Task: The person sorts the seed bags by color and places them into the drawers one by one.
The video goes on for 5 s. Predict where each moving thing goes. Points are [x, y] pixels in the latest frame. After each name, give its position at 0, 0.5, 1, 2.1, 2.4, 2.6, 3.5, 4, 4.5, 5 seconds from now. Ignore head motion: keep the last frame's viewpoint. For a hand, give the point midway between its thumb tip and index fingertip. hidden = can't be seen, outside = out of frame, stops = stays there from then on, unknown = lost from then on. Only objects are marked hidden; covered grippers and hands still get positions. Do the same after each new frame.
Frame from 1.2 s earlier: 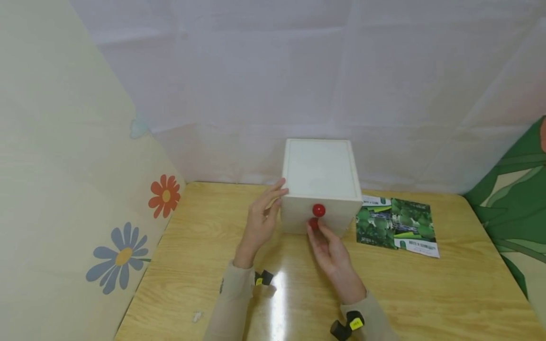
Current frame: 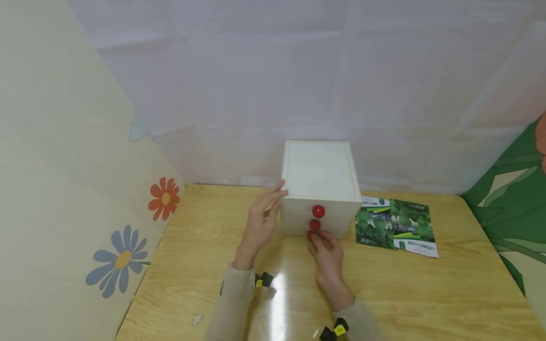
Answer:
white bottom drawer with red knob: [313, 233] [314, 233] [314, 233] [314, 236] [314, 238] [314, 238] [314, 243] [315, 244] [315, 245] [314, 250]
right hand: [317, 235] [314, 235] [314, 236] [315, 243] [316, 246] [316, 250] [316, 259] [316, 264] [317, 265] [315, 273]

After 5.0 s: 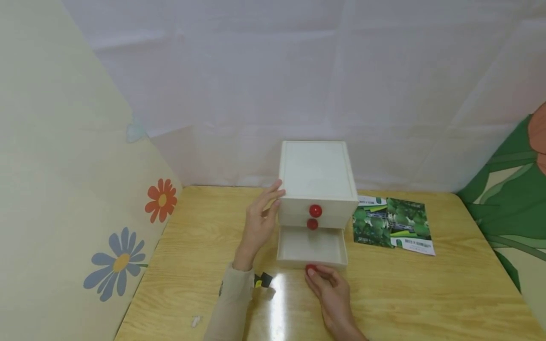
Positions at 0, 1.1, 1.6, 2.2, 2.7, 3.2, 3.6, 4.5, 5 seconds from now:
white bottom drawer with red knob: [312, 249] [312, 258] [314, 261] stops
left hand: [284, 199] [284, 198] [284, 199] [284, 198] [284, 198] [284, 198] [284, 198] [295, 223] [336, 244]
right hand: [313, 273] [313, 292] [315, 299] [315, 304] [314, 306] [314, 306] [322, 317] [387, 251] [399, 227]

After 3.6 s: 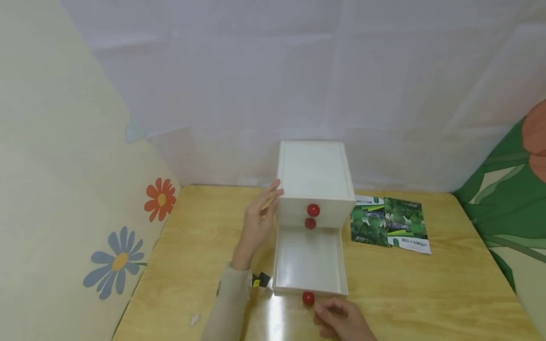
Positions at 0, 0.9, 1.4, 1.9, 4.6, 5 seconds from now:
left hand: [282, 198] [293, 223] [334, 243] [355, 250] [414, 252] [416, 252]
right hand: [319, 315] [384, 250] [396, 226] [408, 215] [420, 208] [423, 211]

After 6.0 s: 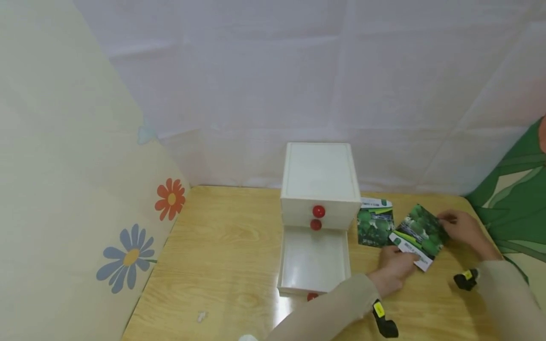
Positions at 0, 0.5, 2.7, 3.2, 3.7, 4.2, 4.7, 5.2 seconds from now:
green seed packet: [419, 237] [424, 239] [413, 247] [402, 249] [391, 252] [380, 253] [368, 253] [359, 253]
left hand: [421, 258] [412, 254] [381, 250] [370, 249] [359, 251] [348, 254] [337, 253] [329, 255]

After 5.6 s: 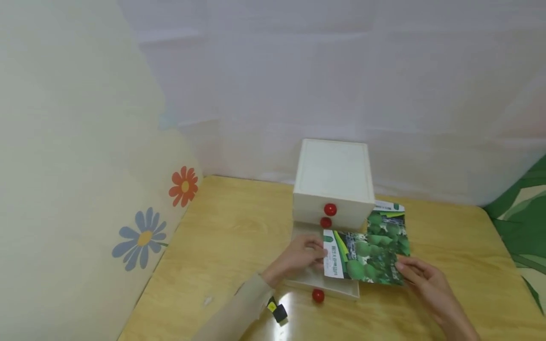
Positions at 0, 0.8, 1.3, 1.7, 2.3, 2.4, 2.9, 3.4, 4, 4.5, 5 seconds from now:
green seed packet: [363, 257] [347, 258] [337, 255] [331, 254] [326, 252] [325, 251] [325, 248] [324, 246] [323, 241] stops
left hand: [331, 255] [316, 254] [308, 251] [302, 250] [297, 253] [297, 254] [294, 254] [294, 251] stops
right hand: [401, 266] [386, 272] [375, 277] [368, 276] [362, 273] [362, 272] [362, 269] [361, 266] [358, 264] stops

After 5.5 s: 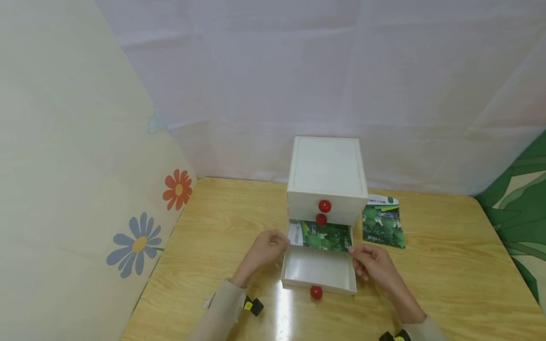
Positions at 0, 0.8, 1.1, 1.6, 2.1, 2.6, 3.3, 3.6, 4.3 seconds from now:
left hand: [291, 245] [291, 244] [296, 242] [306, 243] [325, 249] [345, 254] [370, 256] [384, 258] [390, 254]
right hand: [353, 255] [355, 252] [359, 250] [368, 238] [379, 225] [386, 214] [393, 201] stops

